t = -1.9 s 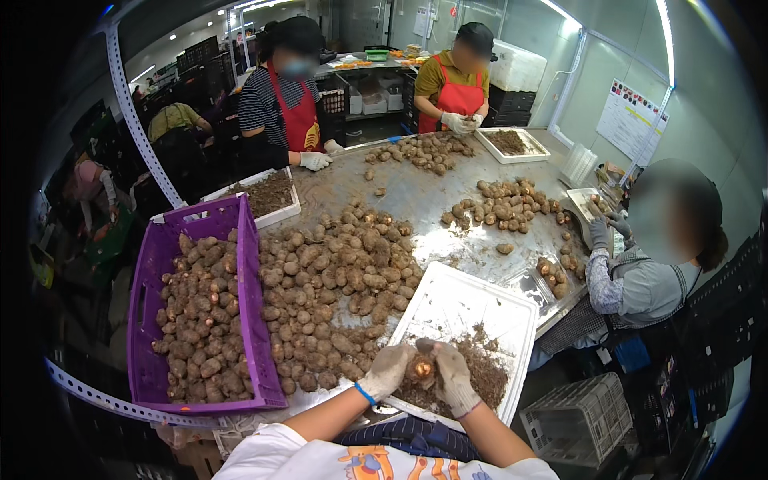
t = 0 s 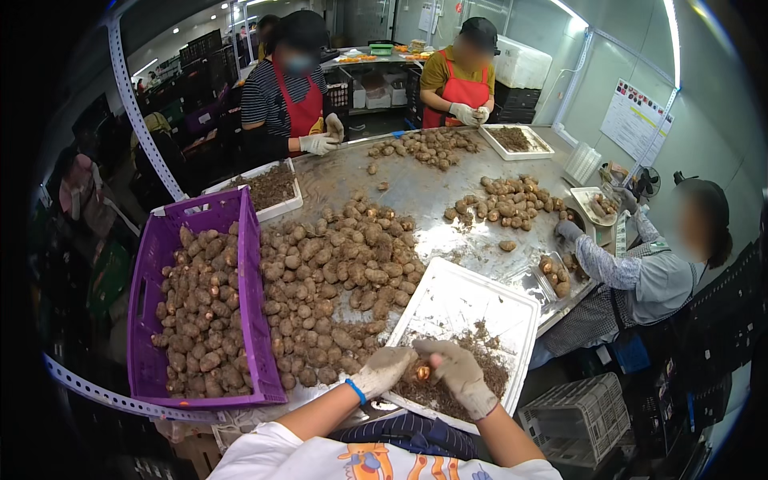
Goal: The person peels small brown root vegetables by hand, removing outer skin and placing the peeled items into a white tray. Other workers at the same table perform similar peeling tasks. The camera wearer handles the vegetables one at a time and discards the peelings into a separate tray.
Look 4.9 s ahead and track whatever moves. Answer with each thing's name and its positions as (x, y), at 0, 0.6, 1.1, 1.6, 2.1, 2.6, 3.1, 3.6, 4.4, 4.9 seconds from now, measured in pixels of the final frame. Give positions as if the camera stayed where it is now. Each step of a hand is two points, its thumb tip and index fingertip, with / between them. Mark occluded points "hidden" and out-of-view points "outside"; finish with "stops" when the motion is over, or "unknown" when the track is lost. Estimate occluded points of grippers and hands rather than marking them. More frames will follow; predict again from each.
brown taro root: (421, 370) (422, 361) (415, 359) (417, 358) (421, 360) (427, 360) (430, 358) (433, 357) (429, 363) (434, 360)
left hand: (414, 354)/(409, 364) (414, 350)/(418, 341) (403, 334)/(413, 338) (405, 336)/(409, 331) (410, 343)/(418, 342) (417, 353)/(423, 341) (414, 353)/(419, 346) (418, 359)/(421, 348) (412, 352)/(413, 348) (426, 359)/(431, 346)
right hand: (428, 353)/(419, 349) (423, 372)/(427, 340) (423, 372)/(430, 344) (425, 367)/(433, 346) (420, 373)/(432, 344) (421, 370)/(436, 346) (420, 369)/(435, 348) (424, 369)/(444, 345) (422, 376)/(428, 342) (422, 372)/(432, 351)

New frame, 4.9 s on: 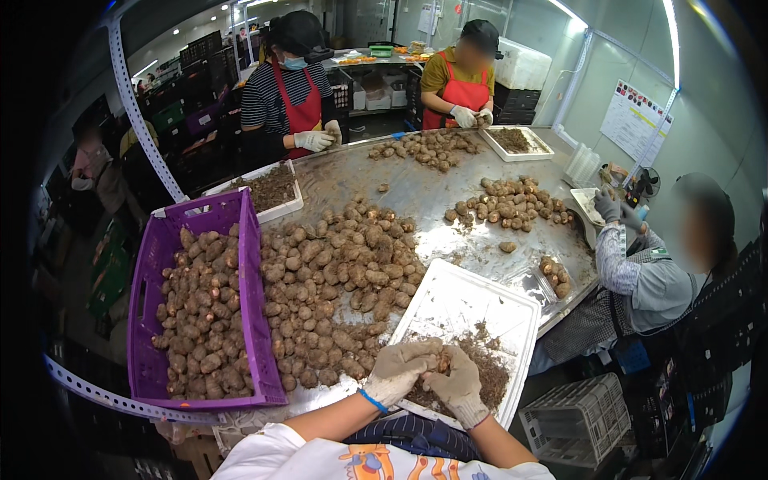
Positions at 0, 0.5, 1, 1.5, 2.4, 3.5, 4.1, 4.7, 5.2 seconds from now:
brown taro root: (437, 361) (435, 359) (428, 361) (431, 364) (426, 368) (511, 229) (525, 256) stops
brown taro root with pale tip: hidden hidden hidden hidden hidden hidden (380, 342) (426, 359) (428, 363)
left hand: (429, 360)/(434, 347) (418, 361)/(423, 350) (426, 351)/(429, 343) (419, 361)/(421, 352) (411, 363)/(412, 335) (349, 351)/(343, 343) (372, 326)/(388, 328) (428, 359)/(424, 343) (421, 357)/(428, 347)
right hand: (424, 373)/(434, 352) (424, 374)/(433, 341) (420, 374)/(440, 329) (424, 375)/(433, 341) (440, 367)/(421, 353) (503, 253)/(483, 249) (399, 347)/(401, 314) (448, 347)/(437, 346) (452, 354)/(433, 350)

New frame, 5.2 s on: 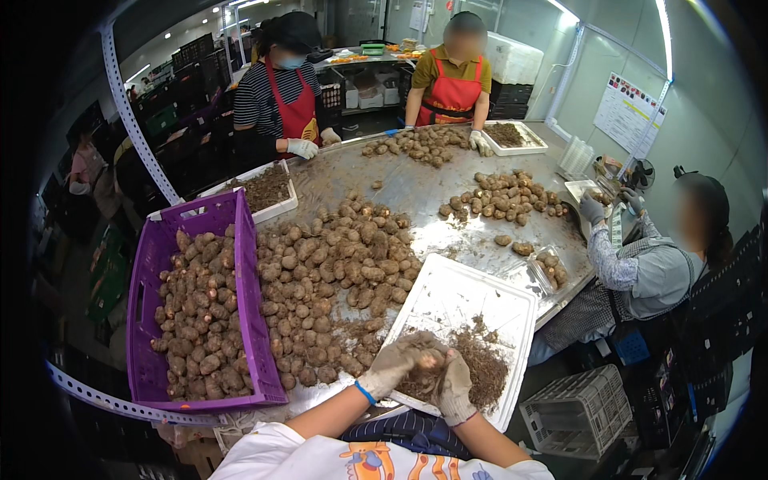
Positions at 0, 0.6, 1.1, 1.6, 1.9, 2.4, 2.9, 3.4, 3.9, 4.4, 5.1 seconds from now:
brown taro root with pale tip: (427, 358) (413, 354) (416, 352) (412, 358) (411, 358) (407, 352) (401, 346) (401, 346) (400, 349) (421, 345) (430, 348)
left hand: (420, 351)/(427, 341) (405, 324)/(426, 344) (414, 341)/(417, 347) (413, 345)/(419, 349) (416, 346)/(422, 351) (404, 334)/(414, 342) (395, 326)/(414, 338) (389, 324)/(409, 332) (388, 327)/(415, 341) (402, 336)/(413, 334) (420, 340)/(424, 331)
right hand: (450, 348)/(431, 344) (431, 345)/(429, 331) (430, 339)/(423, 345) (424, 344)/(424, 350) (425, 341)/(423, 352) (410, 353)/(411, 335) (409, 378)/(413, 357) (408, 377)/(402, 365) (427, 341)/(429, 325) (423, 353)/(426, 325) (421, 361)/(444, 312)

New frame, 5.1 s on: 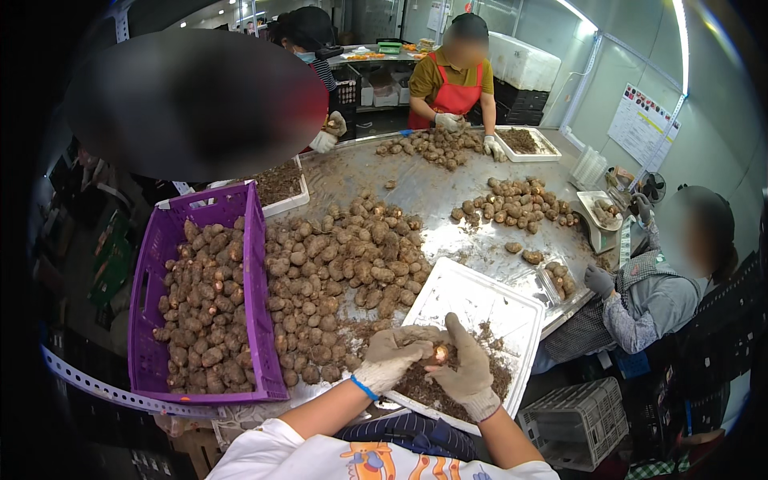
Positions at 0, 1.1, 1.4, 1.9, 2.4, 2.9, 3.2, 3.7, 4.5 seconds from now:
left hand: (427, 345)/(432, 336) (418, 357)/(426, 343) (410, 341)/(414, 331) (407, 338)/(416, 330) (421, 341)/(427, 327) (419, 335)/(425, 330) (419, 339)/(426, 332) (427, 339)/(430, 334) (421, 358)/(430, 340)
right hand: (427, 366)/(453, 318) (442, 360)/(450, 331) (439, 362)/(444, 336) (434, 367)/(442, 337) (430, 372)/(455, 329) (428, 377)/(454, 324) (423, 367)/(461, 324) (425, 370)/(456, 323) (429, 365)/(460, 325)

